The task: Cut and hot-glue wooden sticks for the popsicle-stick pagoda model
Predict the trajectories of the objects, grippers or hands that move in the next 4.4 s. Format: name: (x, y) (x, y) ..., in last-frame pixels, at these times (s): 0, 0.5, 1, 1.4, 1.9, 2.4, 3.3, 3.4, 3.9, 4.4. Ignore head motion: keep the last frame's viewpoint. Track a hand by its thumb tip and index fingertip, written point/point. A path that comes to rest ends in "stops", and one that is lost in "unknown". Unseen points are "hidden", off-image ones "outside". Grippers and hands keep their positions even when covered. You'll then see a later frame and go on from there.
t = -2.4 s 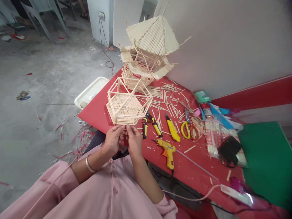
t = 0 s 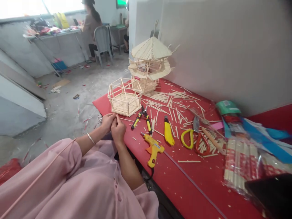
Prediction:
small glued wooden stick piece: (116, 115) (115, 114) (116, 115) (117, 116) (115, 115) (117, 114) (117, 114) (116, 114) (117, 115) (107, 109)
right hand: (116, 119)/(115, 114) (115, 118)/(114, 113) (116, 119)/(115, 114) (116, 121)/(116, 114) (118, 119)/(118, 116) (147, 126)/(147, 127) (146, 127)/(146, 129) (140, 124)/(140, 126) (117, 116)/(117, 116) (109, 114)/(110, 110)

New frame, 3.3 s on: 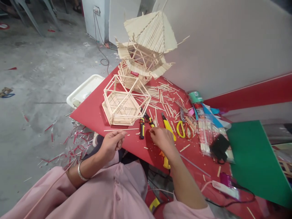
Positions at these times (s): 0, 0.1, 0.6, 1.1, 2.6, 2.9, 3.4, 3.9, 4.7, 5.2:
small glued wooden stick piece: (126, 133) (126, 134) (127, 135) (112, 131) (132, 136) (134, 138) (129, 135) (133, 141) (128, 146) (130, 144)
scissors with yellow and red handles: (184, 123) (184, 123) (184, 123) (184, 123) (184, 123) (183, 122) (190, 123) (146, 155) (137, 162) (179, 148)
left hand: (127, 132)/(124, 136) (128, 133)/(125, 137) (128, 134)/(128, 135) (115, 129)/(112, 136) (135, 139)/(131, 136) (137, 139)/(134, 138) (132, 137)/(128, 135) (137, 143)/(135, 145) (128, 148)/(126, 156) (134, 146)/(130, 147)
right hand: (153, 133)/(151, 133) (149, 133)/(148, 133) (128, 136)/(125, 135) (118, 138)/(116, 131) (162, 135)/(160, 132) (176, 129)/(178, 125) (190, 125)/(198, 121) (142, 157)/(144, 142) (133, 165)/(134, 152) (170, 147)/(175, 139)

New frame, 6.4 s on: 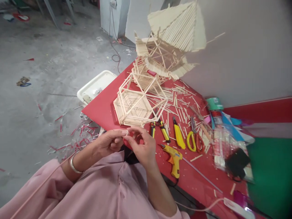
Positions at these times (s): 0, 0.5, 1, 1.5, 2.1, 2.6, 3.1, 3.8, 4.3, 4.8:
small glued wooden stick piece: (127, 132) (125, 123) (124, 123) (123, 124) (123, 129) (123, 128) (128, 131) (127, 132) (126, 124) (125, 123)
left hand: (126, 131)/(122, 136) (122, 126)/(122, 131) (122, 124)/(120, 134) (123, 124)/(122, 135) (120, 128)/(121, 129) (122, 133)/(119, 138) (126, 135)/(124, 137) (130, 132)/(124, 136) (125, 123)/(121, 134) (125, 123)/(121, 130)
right hand: (126, 134)/(129, 128) (126, 125)/(127, 122) (126, 125)/(126, 121) (126, 125)/(127, 120) (129, 132)/(127, 129) (125, 129)/(126, 131) (131, 131)/(130, 134) (130, 136)/(130, 129) (128, 127)/(128, 120) (127, 125)/(126, 120)

